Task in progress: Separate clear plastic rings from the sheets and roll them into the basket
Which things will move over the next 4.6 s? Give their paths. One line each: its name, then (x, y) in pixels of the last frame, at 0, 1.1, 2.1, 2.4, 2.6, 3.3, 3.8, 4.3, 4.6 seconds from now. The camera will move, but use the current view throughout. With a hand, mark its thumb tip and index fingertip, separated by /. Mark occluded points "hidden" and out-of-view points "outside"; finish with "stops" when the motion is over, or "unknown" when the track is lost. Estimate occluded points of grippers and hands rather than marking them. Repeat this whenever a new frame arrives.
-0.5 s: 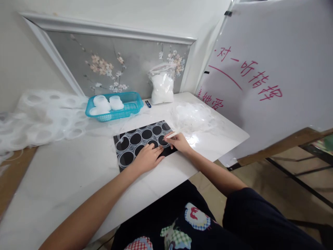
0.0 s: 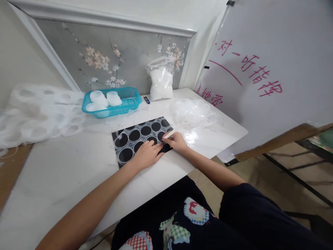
white craft knife: (169, 134) (164, 137) (183, 111) (156, 139) (156, 139) (157, 142) (159, 145) (180, 105) (158, 137)
left hand: (163, 153)/(163, 147) (157, 164)/(154, 154) (156, 170)/(156, 156) (149, 175)/(147, 160) (148, 175)/(146, 163) (149, 174)/(147, 162) (149, 174)/(147, 161) (146, 174)/(146, 161) (146, 173)/(146, 161)
right hand: (163, 138)/(163, 139) (154, 144)/(154, 146) (165, 114)/(164, 117) (144, 150)/(143, 152) (144, 152)/(144, 153) (145, 154)/(144, 155) (145, 154)/(143, 156) (159, 116)/(156, 118) (146, 146)/(147, 148)

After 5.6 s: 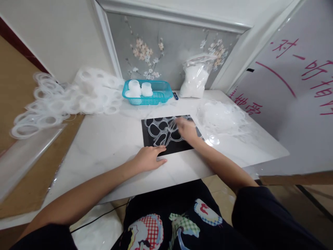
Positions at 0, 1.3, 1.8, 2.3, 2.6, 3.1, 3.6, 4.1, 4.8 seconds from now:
white craft knife: (184, 122) (201, 117) (202, 117) (202, 116) (204, 116) (182, 123) (165, 133) (165, 135) (202, 95)
clear plastic ring sheet: (166, 130) (183, 128) (183, 128) (183, 128) (183, 128) (172, 131) (170, 130) (170, 131) (168, 134)
small bunch of clear plastic rings: hidden (188, 121) (189, 119) (188, 119) (192, 118) hidden hidden hidden (185, 100)
right hand: (177, 124)/(174, 124) (191, 115)/(195, 113) (190, 115)/(194, 113) (190, 114)/(193, 113) (194, 111)/(197, 112) (168, 130)/(169, 131) (153, 145)/(153, 145) (153, 145)/(153, 147) (181, 96)/(178, 98)

